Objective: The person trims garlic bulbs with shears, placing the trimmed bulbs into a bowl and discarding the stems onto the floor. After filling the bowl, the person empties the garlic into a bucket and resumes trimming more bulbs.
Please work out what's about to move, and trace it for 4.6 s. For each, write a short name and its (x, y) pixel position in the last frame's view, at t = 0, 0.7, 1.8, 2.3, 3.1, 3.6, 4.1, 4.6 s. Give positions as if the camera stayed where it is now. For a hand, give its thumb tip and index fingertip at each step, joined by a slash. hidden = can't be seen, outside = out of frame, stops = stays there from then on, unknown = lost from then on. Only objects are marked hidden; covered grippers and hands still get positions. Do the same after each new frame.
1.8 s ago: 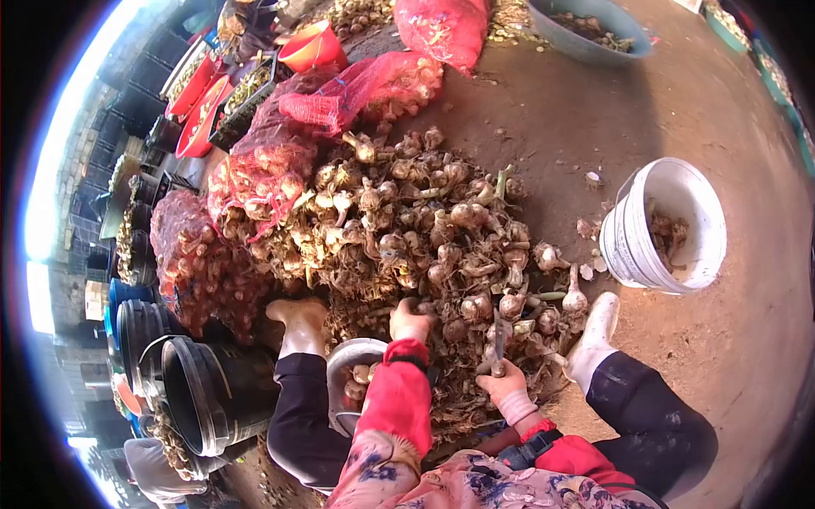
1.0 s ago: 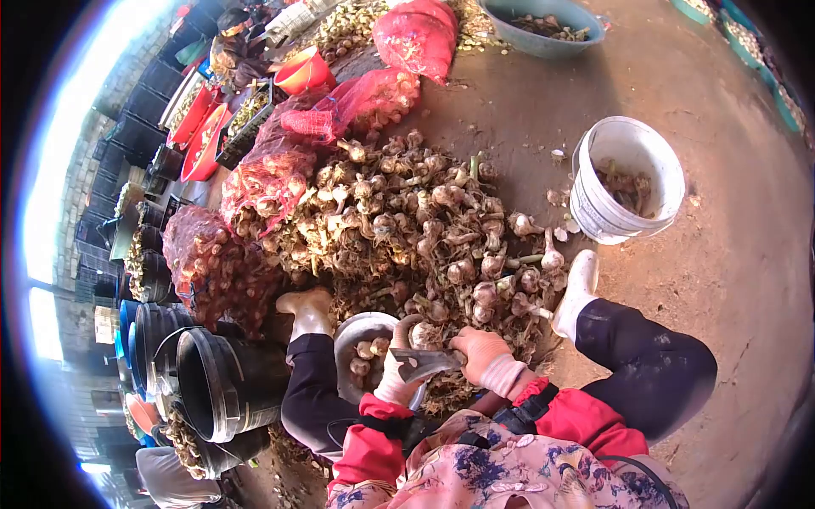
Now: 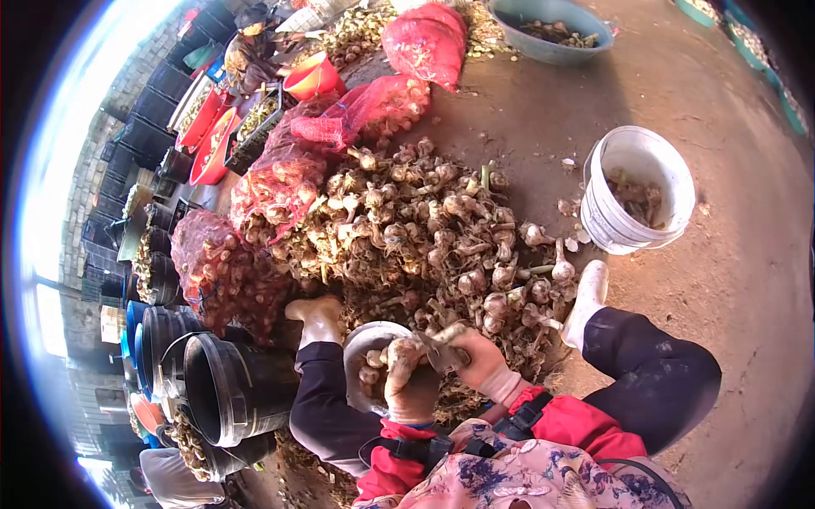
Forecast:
metal garlic shears: (442, 352) (486, 319) (444, 366) (493, 325) (488, 325) (484, 313) (436, 373) (451, 360)
garlic bulb: hidden hidden (425, 357) (402, 373) hidden hidden hidden hidden
garlic bulb: hidden hidden hidden hidden hidden (426, 297) (430, 355) (400, 361)
left hand: (410, 361)/(408, 349) (410, 306)/(403, 290) (440, 373)/(417, 348) (431, 373)/(426, 370) (391, 332)/(400, 326) (427, 306)/(423, 289) (455, 370)/(435, 348) (414, 373)/(397, 343)
right hand: (448, 357)/(450, 345) (474, 349)/(476, 341) (465, 371)/(456, 358) (493, 337)/(496, 331) (477, 348)/(480, 341) (471, 340)/(474, 333) (461, 373)/(453, 361) (451, 371)/(450, 362)

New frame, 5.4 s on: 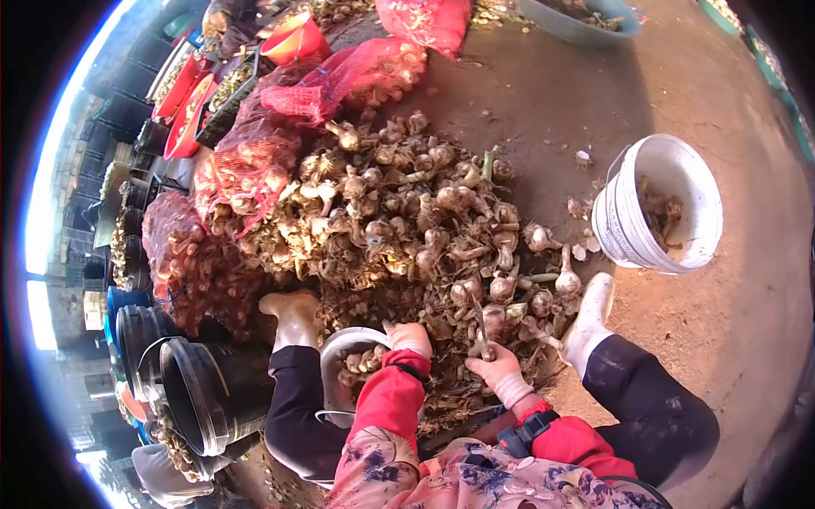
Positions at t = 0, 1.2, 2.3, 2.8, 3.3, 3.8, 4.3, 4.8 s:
metal garlic shears: (481, 331) (452, 381) (503, 322) (420, 411) (519, 349) (427, 395) (519, 316) (537, 309)
garlic bulb: hidden hidden (440, 333) (417, 397) (399, 456) (383, 415) hidden hidden
large garlic bulb: (466, 291) (466, 291) (466, 291) (466, 291) (466, 291) (466, 291) (466, 291) (464, 339)
left hand: (421, 346)/(413, 338) (398, 429)/(373, 394) (447, 339)/(430, 323) (440, 420)/(412, 381) (436, 472)/(386, 433) (395, 436)/(392, 416) (442, 328)/(439, 300) (480, 351)/(461, 318)
right hand: (468, 361)/(472, 354) (453, 400)/(452, 389) (474, 356)/(477, 344) (454, 413)/(445, 397) (516, 363)/(515, 360) (440, 406)/(437, 394) (489, 348)/(494, 339) (488, 344)/(490, 329)

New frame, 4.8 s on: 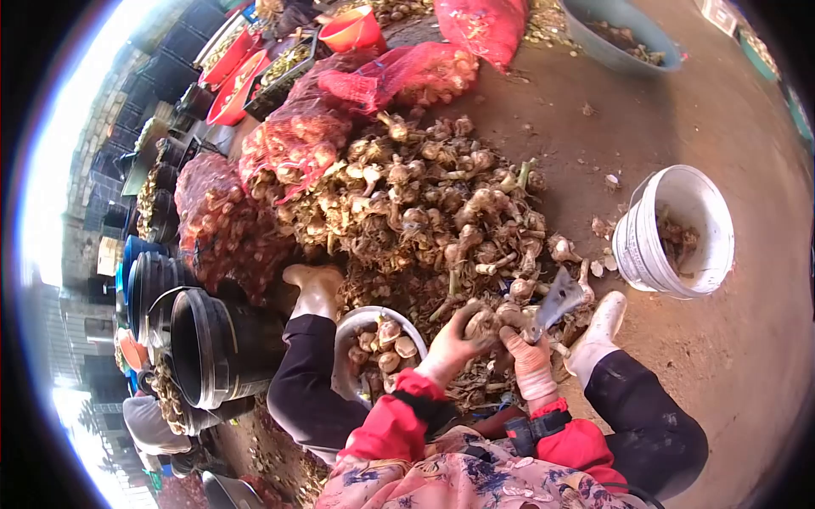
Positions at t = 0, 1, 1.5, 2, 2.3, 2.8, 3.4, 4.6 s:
metal garlic shears: (553, 304) (471, 380) (443, 400) (438, 398) (498, 346) (439, 388) (519, 328) (507, 331)
large garlic bulb: (481, 326) (434, 380) (441, 384) (435, 397) (392, 392) (389, 368) hidden hidden
left hand: (495, 337)/(481, 306) (461, 410)/(437, 362) (455, 411)/(431, 371) (438, 416)/(429, 385) (375, 386)/(384, 364) (401, 371)/(426, 362) (438, 286)/(429, 266) (438, 402)/(405, 366)
right hand: (504, 330)/(507, 317) (488, 388)/(490, 378) (473, 402)/(470, 391) (484, 399)/(478, 388) (495, 366)/(499, 357) (456, 384)/(458, 374) (495, 353)/(501, 346) (508, 353)/(512, 346)

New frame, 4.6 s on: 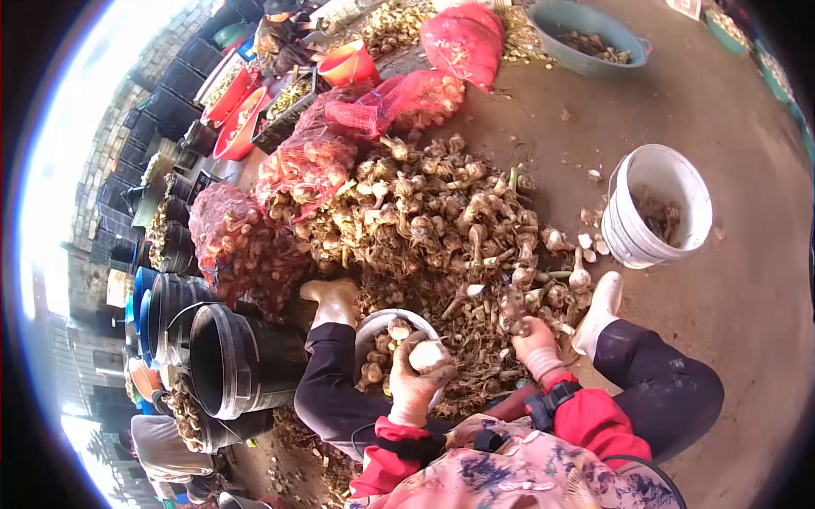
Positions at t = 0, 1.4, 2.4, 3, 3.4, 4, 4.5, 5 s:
metal garlic shears: (513, 314) (502, 310) (522, 319) (505, 344) (521, 303) (458, 337) (474, 341) (462, 343)
garlic bulb: hidden (474, 299) (425, 358) (398, 345) hidden hidden hidden hidden
garlic bulb: hidden hidden hidden hidden (460, 244) (439, 320) (446, 369) (407, 333)
left hand: (455, 366)/(423, 337) (469, 317)/(459, 292) (452, 371)/(423, 339) (401, 349)/(403, 329) (471, 253)/(453, 240) (459, 341)/(444, 311) (470, 377)/(444, 349) (406, 339)/(413, 325)
right hand: (517, 334)/(519, 328) (495, 333)/(498, 325) (521, 335)/(521, 332) (496, 362)/(495, 356) (497, 332)/(503, 325) (476, 344)/(474, 334) (500, 364)/(495, 355) (462, 363)/(462, 349)

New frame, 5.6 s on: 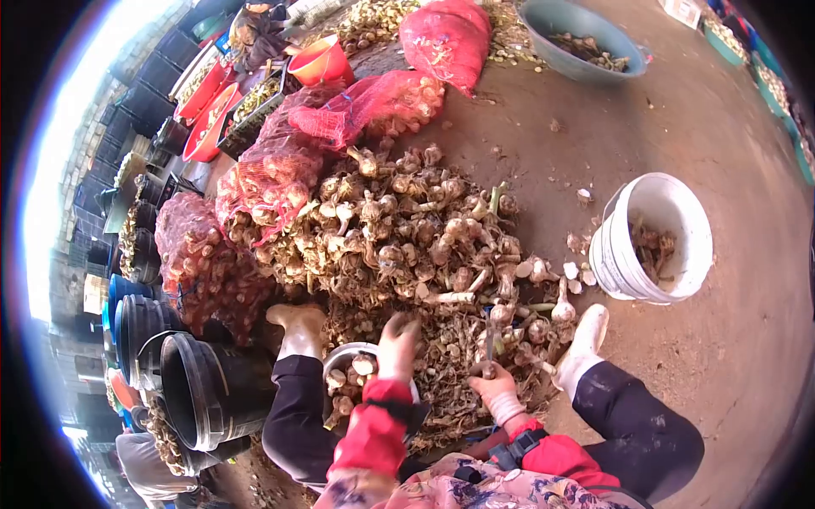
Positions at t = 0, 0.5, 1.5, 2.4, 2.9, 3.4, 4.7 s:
metal garlic shears: (489, 350) (518, 326) (428, 424) (420, 407) (526, 341) (536, 322) (488, 372)
garlic bulb: hidden (429, 316) (421, 414) (386, 414) hidden hidden hidden
garlic bulb: hidden hidden hidden hidden hidden (466, 325) (388, 412)
left hand: (418, 326)/(400, 316) (437, 362)/(416, 326) (435, 433)/(426, 403) (392, 402)/(396, 394) (400, 378)/(413, 378) (448, 372)/(452, 357) (406, 408)/(399, 396)
right hand: (469, 380)/(474, 371) (479, 356)/(484, 343) (466, 423)/(460, 409) (441, 417)/(435, 409) (490, 366)/(497, 360) (497, 347)/(500, 336) (480, 393)/(485, 382)

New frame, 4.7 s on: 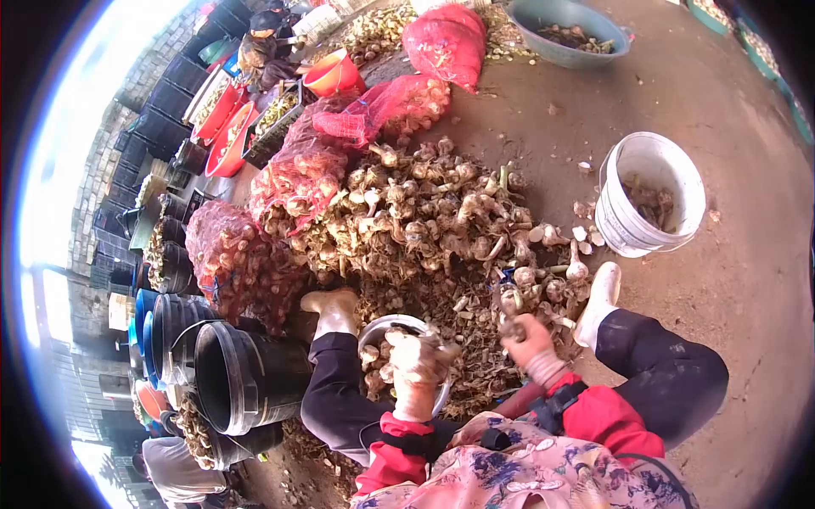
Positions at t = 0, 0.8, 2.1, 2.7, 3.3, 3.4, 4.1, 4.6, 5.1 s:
metal garlic shears: (511, 319) (549, 293) (451, 365) (514, 297) (509, 293) (496, 328) (450, 374) (460, 376) (503, 337)
large garlic bulb: hidden hidden (454, 344) (439, 353) (456, 346) (445, 343) (453, 350) (459, 359) (434, 369)
left hand: (436, 347)/(429, 339) (445, 324)/(441, 311) (471, 349)/(444, 328) (396, 341)/(420, 334) (475, 363)/(453, 326) (464, 356)/(447, 329) (432, 358)/(441, 340) (460, 369)/(459, 352) (451, 386)/(434, 355)
right hand: (505, 340)/(509, 329) (521, 322)/(526, 314) (484, 364)/(481, 352) (471, 348)/(466, 332) (477, 340)/(474, 323) (486, 344)/(485, 328) (485, 370)/(481, 360) (494, 366)/(489, 358) (500, 350)/(498, 340)

